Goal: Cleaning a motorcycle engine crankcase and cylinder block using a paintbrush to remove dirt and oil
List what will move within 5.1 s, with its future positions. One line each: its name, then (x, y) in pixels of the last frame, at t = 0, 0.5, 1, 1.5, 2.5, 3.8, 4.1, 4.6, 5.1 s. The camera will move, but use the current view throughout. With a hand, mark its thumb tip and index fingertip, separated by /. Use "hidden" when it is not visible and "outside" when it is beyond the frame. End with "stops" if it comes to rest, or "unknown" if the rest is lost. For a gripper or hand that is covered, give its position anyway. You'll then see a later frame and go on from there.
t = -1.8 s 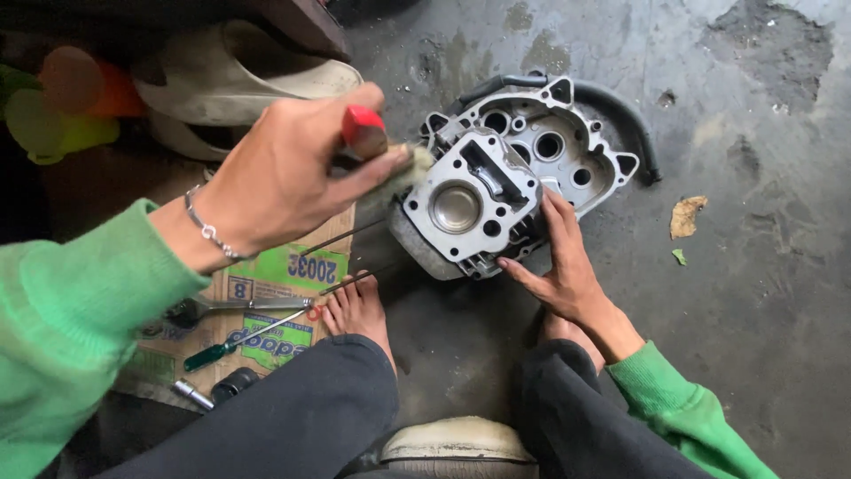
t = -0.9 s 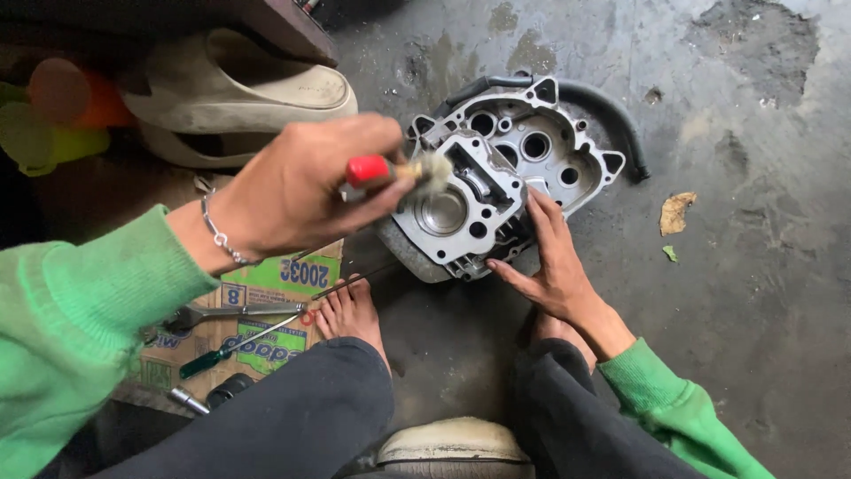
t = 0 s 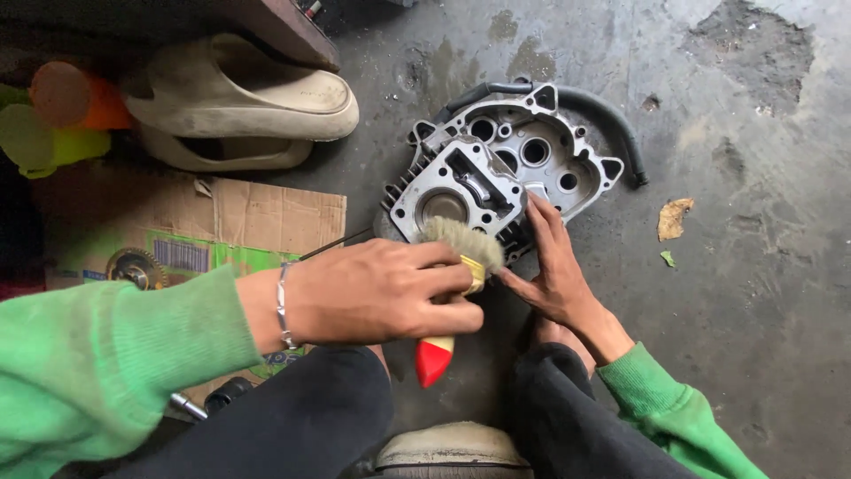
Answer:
wooden paintbrush with red tip: (452, 290) (360, 213) (315, 248) (303, 243) (315, 175) (475, 426) (474, 404) (394, 220) (380, 195)
finned metal cylinder block: (455, 206) (449, 214) (437, 214) (435, 213) (547, 198) (600, 222) (572, 219) (579, 236) (612, 226)
left hand: (449, 280)/(446, 306) (372, 227)/(342, 227) (328, 259)/(289, 256) (314, 254)/(287, 249) (331, 191)/(320, 181) outside outside (410, 254)/(393, 235) (398, 201)/(387, 215)
right hand: (495, 267)/(527, 198) (472, 283)/(517, 198) (411, 284)/(439, 235) (400, 283)/(435, 234) (615, 228)/(574, 188) (700, 284)/(619, 226) (666, 273)/(603, 226) (679, 269)/(599, 213) (735, 264)/(632, 185)

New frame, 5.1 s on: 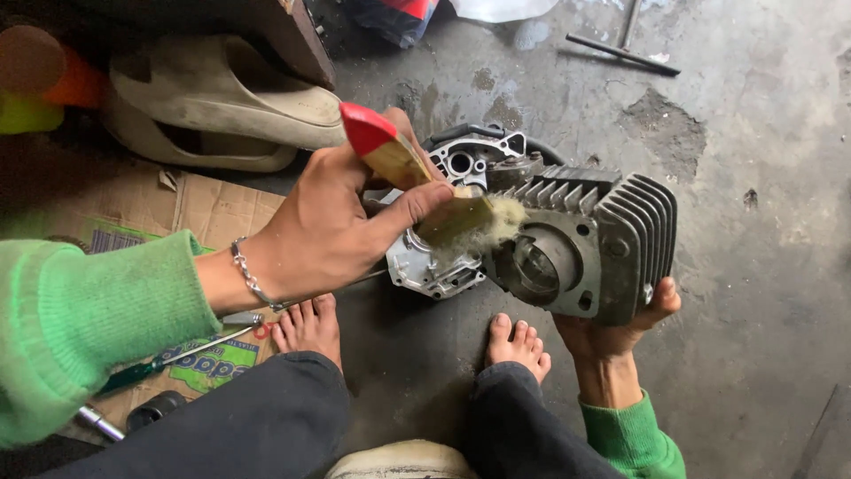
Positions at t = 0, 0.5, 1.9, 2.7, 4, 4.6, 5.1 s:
wooden paintbrush with red tip: (428, 190) (423, 184) (433, 243) (390, 182) (366, 184) (369, 188) (372, 180)
finned metal cylinder block: (582, 246) (583, 245) (527, 245) (473, 230) (453, 199) (455, 194) (467, 187)
left hand: (446, 196)/(428, 209) (440, 190)/(433, 194) (446, 260)/(421, 252) (408, 183)/(395, 185) (384, 182)/(370, 177) (386, 183)/(374, 177) (390, 172)/(375, 174)
right hand: (673, 278)/(597, 215) (675, 283)/(603, 215) (599, 264)/(538, 224) (521, 235)/(484, 220) (498, 187)/(501, 199) (462, 218)/(484, 157) (511, 181)/(510, 149)

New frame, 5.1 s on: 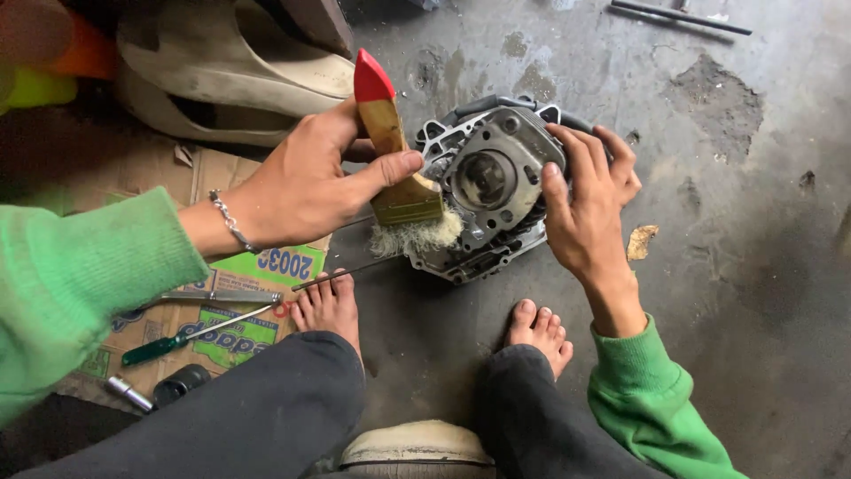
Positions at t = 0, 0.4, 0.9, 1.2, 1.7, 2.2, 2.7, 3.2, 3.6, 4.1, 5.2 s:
wooden paintbrush with red tip: (395, 166) (403, 158) (464, 148) (491, 260) (498, 279) (652, 234) (634, 225) (634, 222) (635, 144) (646, 234) (650, 192)
finned metal cylinder block: (499, 173) (506, 183) (496, 196) (500, 196) (504, 195) (504, 195) (491, 195) stops
left hand: (416, 158)/(399, 160) (424, 146)/(406, 152) (476, 161)/(469, 144) (493, 248)/(499, 252) (505, 281)/(509, 290) (430, 256)/(437, 149) (435, 247)/(435, 139) (436, 249)/(448, 139) stops
right hand: (548, 166)/(547, 130) (543, 200)/(558, 162) (513, 255)/(553, 198) (513, 263)/(557, 194) (502, 283)/(511, 267) (603, 228)/(609, 195) (584, 226)/(583, 205) (586, 221)/(588, 206) (593, 145)/(590, 129) (592, 223)/(592, 200) (630, 186)/(621, 163)

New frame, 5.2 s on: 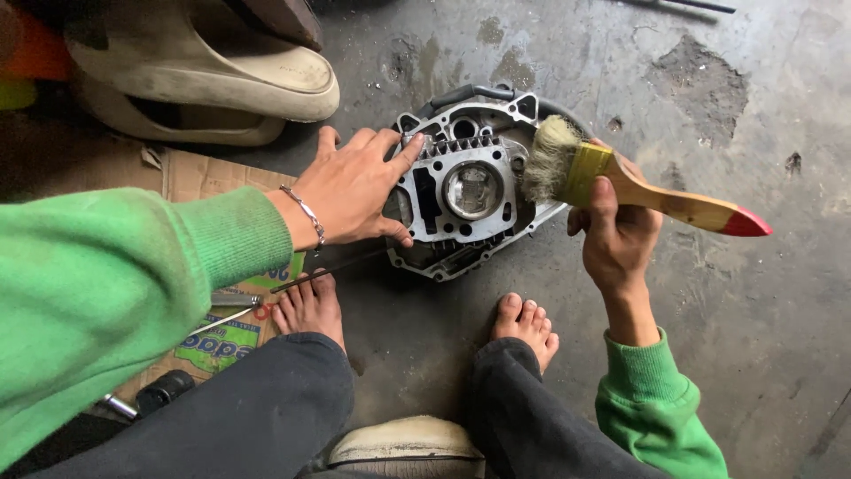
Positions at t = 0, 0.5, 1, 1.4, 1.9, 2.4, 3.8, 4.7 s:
wooden paintbrush with red tip: (625, 186) (626, 207) (644, 219) (576, 244) (472, 259) (444, 283) (470, 136) (489, 104)
left hand: (411, 248)/(422, 138) (412, 246)/(421, 139) (411, 247)/(419, 136) (412, 246)/(422, 140) (396, 242)/(417, 137) (373, 217)/(408, 125) (323, 201)/(321, 185) (323, 210)/(322, 195)
right hand: (604, 181)/(596, 156) (594, 200)/(603, 159) (594, 208)/(604, 177) (521, 247)/(518, 222) (443, 269)/(445, 239) (458, 277)/(426, 234) (464, 148)/(435, 140) (480, 116)/(461, 116)

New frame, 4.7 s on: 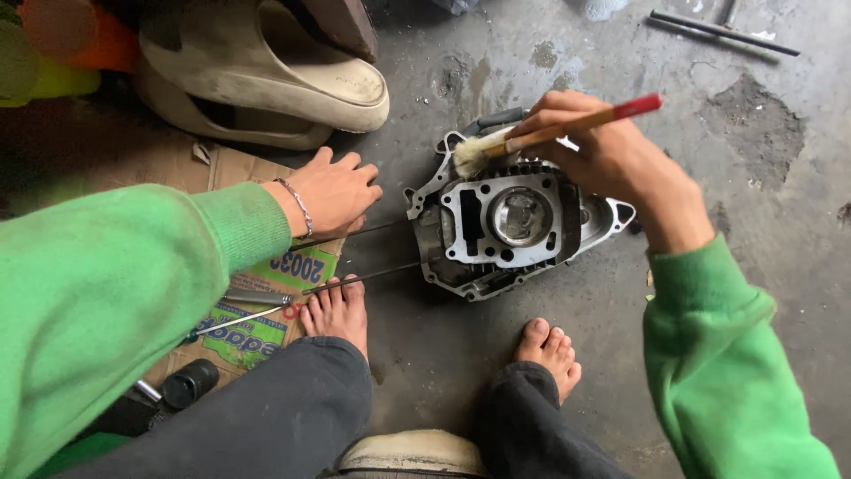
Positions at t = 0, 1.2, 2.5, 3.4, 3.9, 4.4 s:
wooden paintbrush with red tip: (545, 133) (598, 140) (620, 215) (658, 212) (638, 283) (667, 256)
left hand: (360, 217)/(360, 202) (372, 221)/(369, 198) (356, 225)/(350, 206) (414, 230)/(420, 189) (432, 222)/(464, 178) (422, 215)/(458, 159)
right hand: (535, 144)/(515, 142) (586, 169)/(569, 157) (590, 234)/(584, 202) (616, 226)/(623, 191) (595, 296)/(598, 251) (650, 273)/(643, 251)

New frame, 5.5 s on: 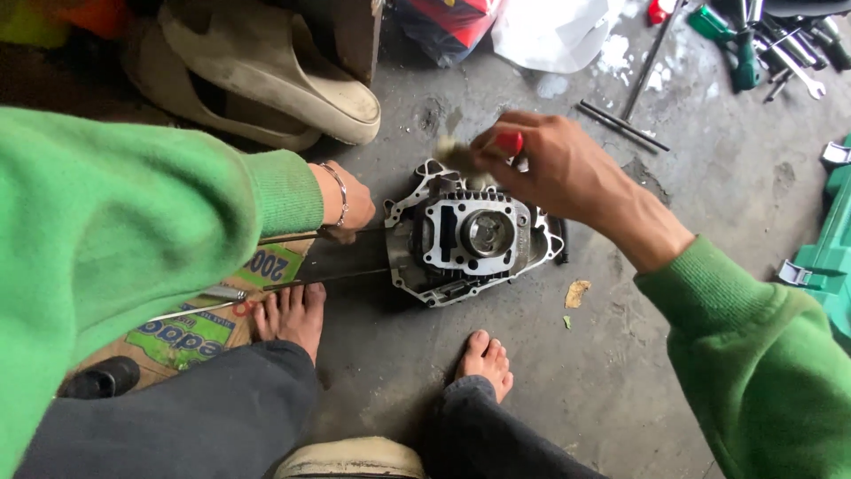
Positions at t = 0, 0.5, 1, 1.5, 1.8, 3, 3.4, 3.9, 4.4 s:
wooden paintbrush with red tip: (481, 152) (435, 267) (432, 258) (442, 219) (500, 189) (524, 283) (554, 241) (568, 212) (504, 203)
left hand: (308, 300)/(298, 281) (310, 299)/(301, 291) (312, 295)/(302, 289) (307, 288)/(304, 299) (306, 291)/(302, 300) (312, 285)/(308, 292) (322, 271)/(321, 273) (505, 256)/(502, 195) (510, 224)/(492, 203)
right hand: (482, 176)/(486, 173) (454, 264)/(433, 270) (448, 263)/(430, 268) (479, 236)/(424, 222) (501, 199)/(483, 190) (539, 302)/(514, 289) (556, 257)/(546, 247) (557, 222)/(562, 204) (535, 257)/(540, 207)

